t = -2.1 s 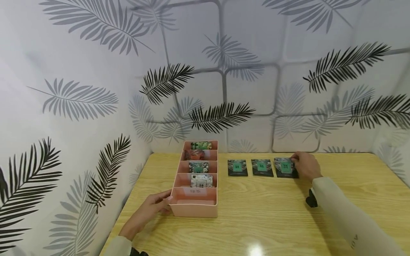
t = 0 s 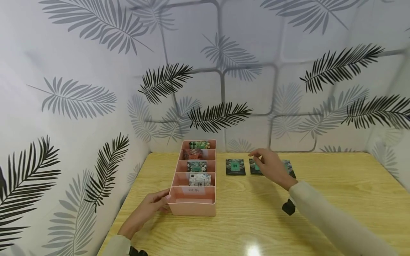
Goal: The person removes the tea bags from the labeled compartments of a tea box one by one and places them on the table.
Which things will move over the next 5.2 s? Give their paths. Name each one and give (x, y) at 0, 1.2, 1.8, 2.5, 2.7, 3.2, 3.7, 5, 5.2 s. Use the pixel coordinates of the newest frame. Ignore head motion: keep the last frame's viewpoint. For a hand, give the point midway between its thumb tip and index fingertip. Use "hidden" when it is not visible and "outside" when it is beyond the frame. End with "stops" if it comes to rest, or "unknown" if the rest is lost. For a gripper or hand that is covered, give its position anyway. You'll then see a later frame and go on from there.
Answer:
white tea bag: (200, 180) (200, 180) (198, 180) (195, 181) (195, 182) (196, 181) (198, 174) (233, 168) (241, 167)
right hand: (248, 154) (209, 171) (207, 173) (203, 172) (203, 174) (202, 174) (205, 166) (240, 157) (249, 157)

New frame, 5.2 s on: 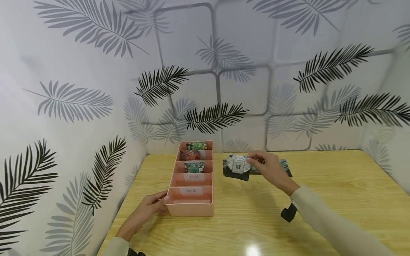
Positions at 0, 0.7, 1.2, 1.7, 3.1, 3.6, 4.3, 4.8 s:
white tea bag: (238, 167) (264, 166) (284, 165) (299, 165) (304, 169) stops
right hand: (245, 157) (269, 156) (287, 154) (300, 153) (304, 155) (302, 153) (278, 153) (258, 152)

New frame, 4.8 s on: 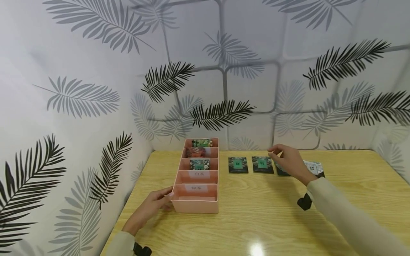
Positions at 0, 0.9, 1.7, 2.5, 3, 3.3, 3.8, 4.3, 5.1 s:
teal floral tea bag: (199, 165) (199, 165) (199, 165) (199, 164) (198, 165) (195, 165) (196, 164) (201, 158) (216, 158)
right hand: (264, 151) (226, 156) (210, 160) (206, 163) (206, 159) (203, 161) (202, 158) (208, 150) (223, 150)

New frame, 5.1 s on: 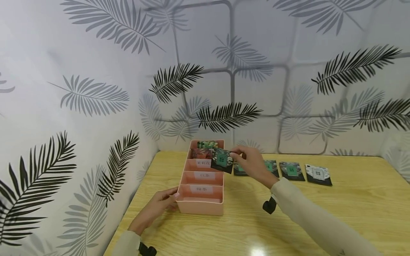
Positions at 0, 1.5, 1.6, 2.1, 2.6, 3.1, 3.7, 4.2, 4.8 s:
teal floral tea bag: (222, 160) (244, 179) (245, 180) (246, 187) stops
right hand: (229, 152) (249, 169) (249, 170) (249, 175) (249, 175) (250, 175) (253, 166) (249, 159) (237, 154)

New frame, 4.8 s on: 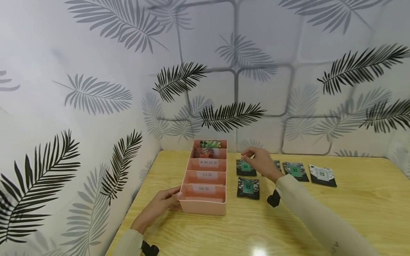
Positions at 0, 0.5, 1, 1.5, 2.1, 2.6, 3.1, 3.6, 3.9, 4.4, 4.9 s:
red tea bag: (204, 154) (204, 154) (204, 154) (204, 153) (204, 153) (204, 153) (208, 149) (216, 148) (221, 151) (234, 156) (248, 160)
right hand: (240, 154) (224, 152) (215, 149) (213, 148) (211, 149) (210, 151) (216, 143) (223, 141) (228, 143) (241, 147) (254, 152)

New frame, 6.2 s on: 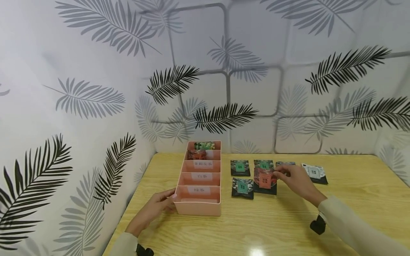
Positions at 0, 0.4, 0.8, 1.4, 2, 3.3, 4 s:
red tea bag: (265, 181) (269, 187) (269, 189) (268, 193) (261, 193) stops
right hand: (268, 170) (272, 175) (272, 177) (271, 179) (271, 172) (231, 156) (215, 150)

